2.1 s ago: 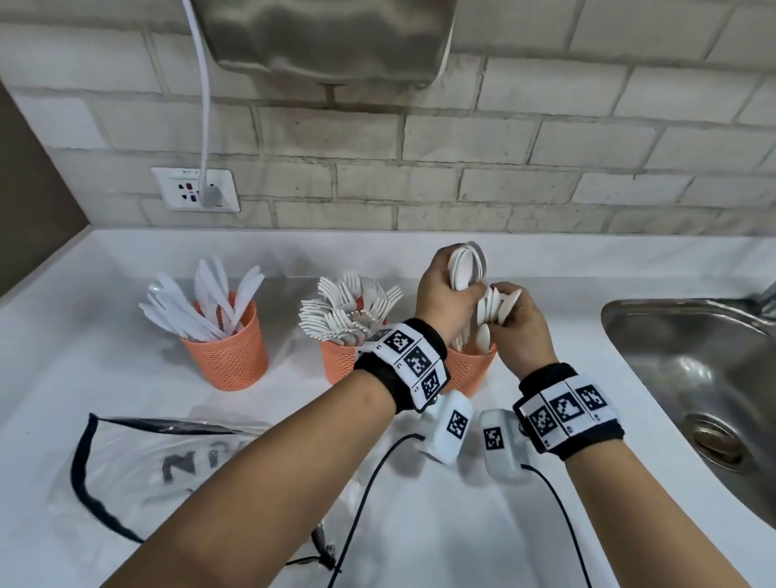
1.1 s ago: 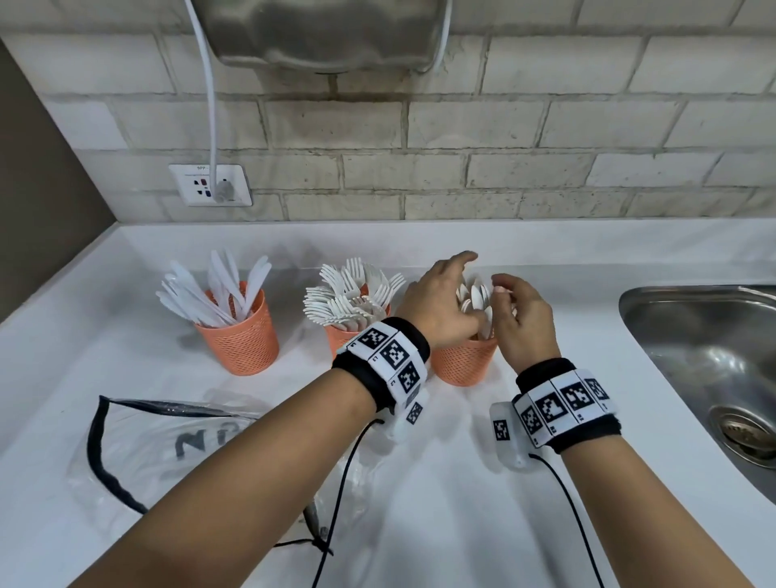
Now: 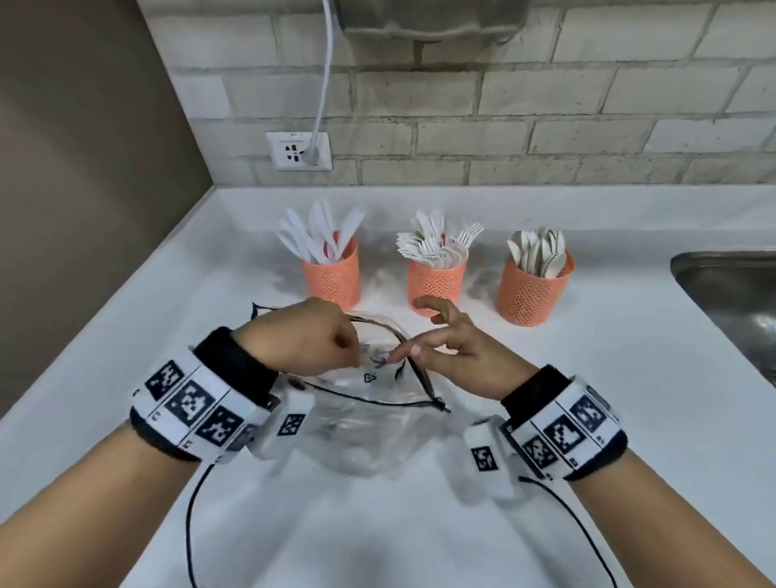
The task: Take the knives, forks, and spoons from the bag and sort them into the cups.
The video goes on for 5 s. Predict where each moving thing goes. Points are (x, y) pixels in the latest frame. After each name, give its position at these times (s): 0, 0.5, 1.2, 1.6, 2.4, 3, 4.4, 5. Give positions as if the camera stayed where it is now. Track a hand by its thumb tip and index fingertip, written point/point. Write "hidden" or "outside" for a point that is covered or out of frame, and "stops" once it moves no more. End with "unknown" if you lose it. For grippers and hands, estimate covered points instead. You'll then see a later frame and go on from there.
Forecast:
clear plastic bag with black zipper: (361, 394) (371, 398) (385, 401) (392, 387) (414, 380) stops
bunch of white plastic spoons: hidden (373, 410) (382, 398) (387, 390) (356, 273) (375, 262) (455, 270) (444, 310)
left hand: (363, 351)/(359, 362) (338, 435)/(349, 402) (344, 396)/(357, 389) (357, 391)/(363, 384) (386, 285)/(405, 290) (389, 278)/(414, 272) (444, 277)/(449, 292) (456, 335)/(456, 327)
right hand: (401, 355)/(381, 358) (420, 388)/(394, 389) (442, 407)/(403, 385) (463, 383)/(433, 344) (391, 334)/(398, 304) (407, 303)/(401, 268) (475, 322)/(481, 290) (456, 308)/(470, 297)

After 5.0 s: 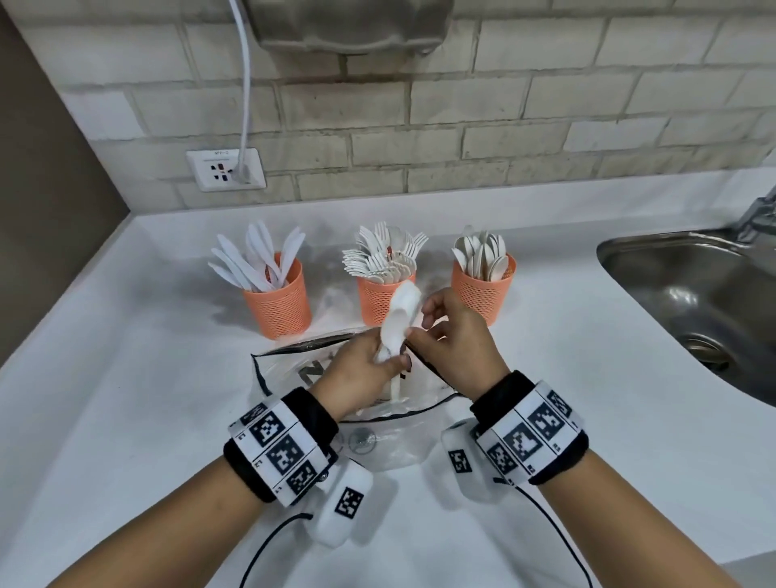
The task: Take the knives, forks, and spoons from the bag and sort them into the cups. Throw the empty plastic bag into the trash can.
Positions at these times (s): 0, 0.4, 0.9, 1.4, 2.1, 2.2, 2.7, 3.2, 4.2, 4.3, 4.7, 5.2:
clear plastic bag with black zipper: (370, 410) (370, 410) (370, 410) (370, 410) (370, 410) (370, 410) (370, 410) (370, 410) (336, 349) (338, 343) (359, 337) (358, 313)
bunch of white plastic spoons: (395, 330) (422, 271) (476, 186) (498, 230) (498, 245) (495, 244) (491, 246) hidden hidden hidden hidden hidden
white plastic spoon: (396, 381) (447, 280) (571, 188) (521, 231) hidden hidden hidden hidden hidden hidden hidden hidden
left hand: (410, 354)/(409, 346) (427, 255)/(447, 275) (475, 191)/(494, 184) (497, 242)/(489, 238) (494, 247)/(497, 233) (492, 243)/(486, 227) (487, 243)/(488, 238) (487, 240)/(485, 216) (317, 335)/(312, 343) (316, 329)/(320, 344) (320, 323)/(352, 337) (248, 302)/(246, 279)
right hand: (407, 327)/(419, 315) (431, 307)/(437, 303) (544, 217)/(543, 219) (502, 254)/(503, 264) (495, 255)/(493, 247) (496, 252)/(495, 233) (499, 250)/(491, 232) (507, 259)/(502, 231) (382, 369)/(420, 292) (377, 373)/(427, 283) (372, 384)/(394, 297) (442, 313)/(466, 277)

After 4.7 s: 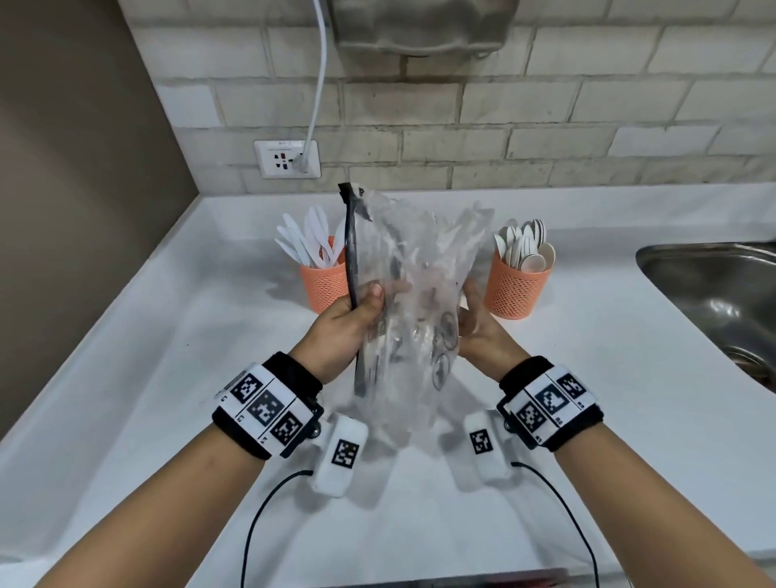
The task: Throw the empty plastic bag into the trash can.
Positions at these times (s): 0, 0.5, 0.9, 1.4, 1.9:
clear plastic bag with black zipper: (410, 309) (409, 289) (418, 268) (393, 278) (431, 295)
left hand: (381, 290)/(412, 302) (317, 269)/(317, 248) (402, 293)/(382, 242) (386, 290)/(397, 262) (382, 253)/(363, 242)
right hand: (423, 349)/(443, 276) (488, 293)/(513, 261) (441, 308)/(454, 265) (394, 361)/(441, 268) (509, 330)/(495, 279)

